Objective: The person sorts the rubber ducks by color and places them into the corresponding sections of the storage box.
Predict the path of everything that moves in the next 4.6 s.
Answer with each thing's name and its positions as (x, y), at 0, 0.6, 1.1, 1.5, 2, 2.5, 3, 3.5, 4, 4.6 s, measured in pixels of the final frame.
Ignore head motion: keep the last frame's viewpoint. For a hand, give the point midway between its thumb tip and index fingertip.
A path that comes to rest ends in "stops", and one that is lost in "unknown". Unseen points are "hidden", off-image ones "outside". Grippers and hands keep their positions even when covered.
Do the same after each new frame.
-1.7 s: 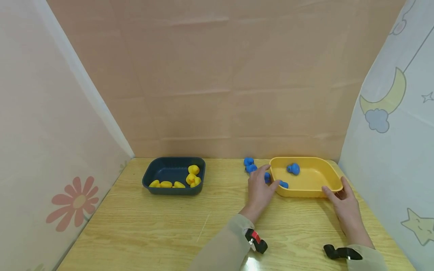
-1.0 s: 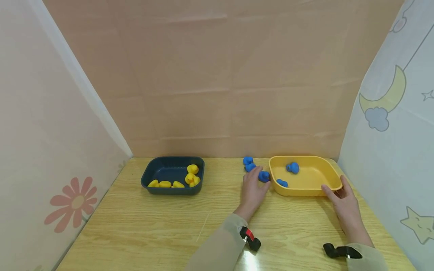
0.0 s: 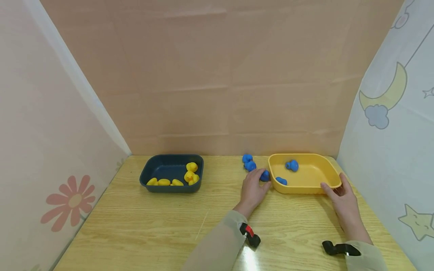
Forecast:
blue rubber duck: (264, 175) (265, 180) (264, 181) (263, 179) (264, 174) (271, 169) (275, 169) (283, 171) (277, 170) (277, 170)
left hand: (273, 177) (273, 182) (272, 182) (271, 180) (272, 174) (279, 169) (283, 168) (285, 166) (277, 166) (259, 163)

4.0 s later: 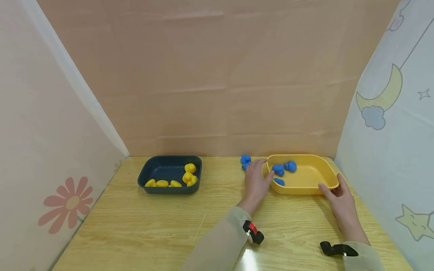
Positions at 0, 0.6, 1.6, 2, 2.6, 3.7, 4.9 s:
blue rubber duck: (245, 166) (245, 166) (249, 167) (250, 168) (252, 172) (251, 172) (261, 170)
left hand: (275, 167) (257, 164) (254, 167) (255, 169) (256, 173) (254, 172) (264, 171)

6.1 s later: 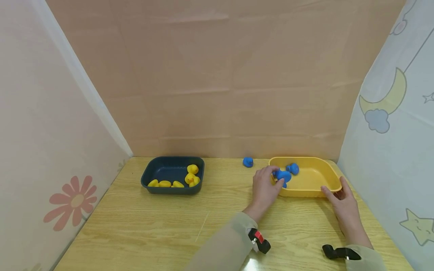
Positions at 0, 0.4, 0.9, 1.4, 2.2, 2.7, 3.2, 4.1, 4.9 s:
blue rubber duck: (283, 176) (285, 179) (291, 185) stops
left hand: (287, 175) (288, 178) (283, 173) (271, 168) (261, 162) (258, 161) (258, 163) (257, 165) (257, 169)

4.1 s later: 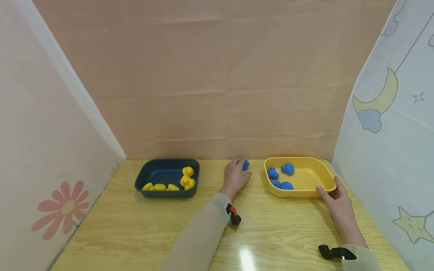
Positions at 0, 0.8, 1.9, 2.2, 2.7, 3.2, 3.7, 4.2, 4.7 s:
blue rubber duck: (245, 165) (247, 169) (249, 172) (256, 172) (268, 174) (274, 177) (285, 181) (291, 180) (291, 180)
left hand: (252, 166) (253, 170) (256, 172) (263, 172) (274, 174) (280, 175) (284, 175) (274, 176) (261, 178)

